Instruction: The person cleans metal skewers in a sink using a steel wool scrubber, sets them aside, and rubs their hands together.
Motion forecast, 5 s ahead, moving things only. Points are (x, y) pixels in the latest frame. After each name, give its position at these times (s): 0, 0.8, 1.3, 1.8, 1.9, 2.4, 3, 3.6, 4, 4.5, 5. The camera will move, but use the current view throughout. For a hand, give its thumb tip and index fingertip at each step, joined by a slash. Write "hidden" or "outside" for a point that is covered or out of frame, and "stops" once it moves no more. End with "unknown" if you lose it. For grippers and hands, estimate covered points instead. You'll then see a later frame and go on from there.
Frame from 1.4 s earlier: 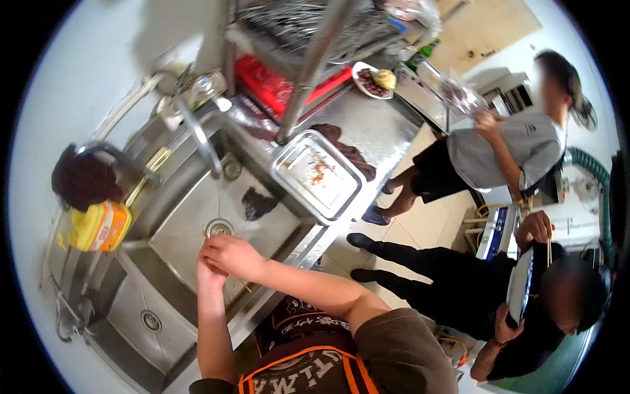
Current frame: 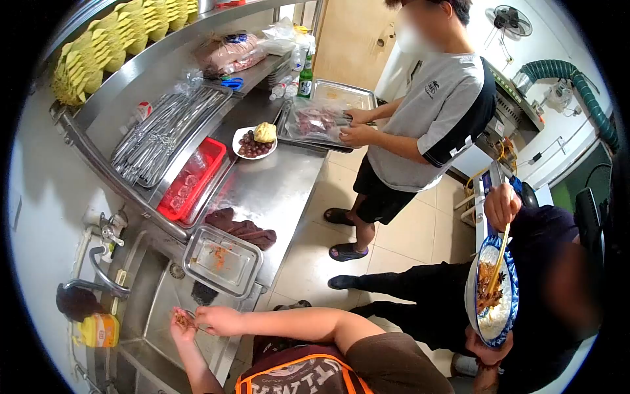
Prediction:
clump of food scraps with a wooden skewer: (184, 319) (174, 308) (290, 248) (433, 227) (442, 219) (473, 192) (456, 137) (411, 89) (365, 64) hidden hidden
left hand: (175, 313)/(175, 307) (168, 299)/(169, 293) (288, 233)/(295, 232) (433, 218)/(439, 222) (443, 211)/(448, 215) (475, 188)/(480, 191) (454, 133)/(458, 134) (407, 85)/(410, 84) (360, 63)/(362, 61) (314, 76)/(315, 83) (316, 66)/(311, 68)
right hand: (211, 329)/(199, 322) (205, 308)/(210, 305) (351, 255)/(346, 260) (439, 227)/(434, 220) (448, 225)/(445, 217) (481, 205)/(474, 198) (465, 141)/(459, 137) (420, 86)/(414, 87) (372, 60)/(368, 62) (326, 66)/(323, 69) (317, 65)/(312, 69)

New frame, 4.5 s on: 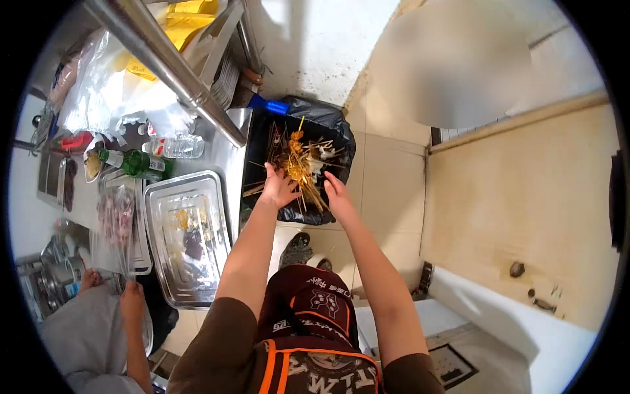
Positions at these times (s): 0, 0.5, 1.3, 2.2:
left hand: (267, 161)/(284, 170) (253, 158)/(279, 144) (270, 251)/(281, 239) outside
right hand: (325, 179)/(326, 171) (314, 154)/(307, 145) (330, 172)/(327, 167) (178, 390)/(179, 390)

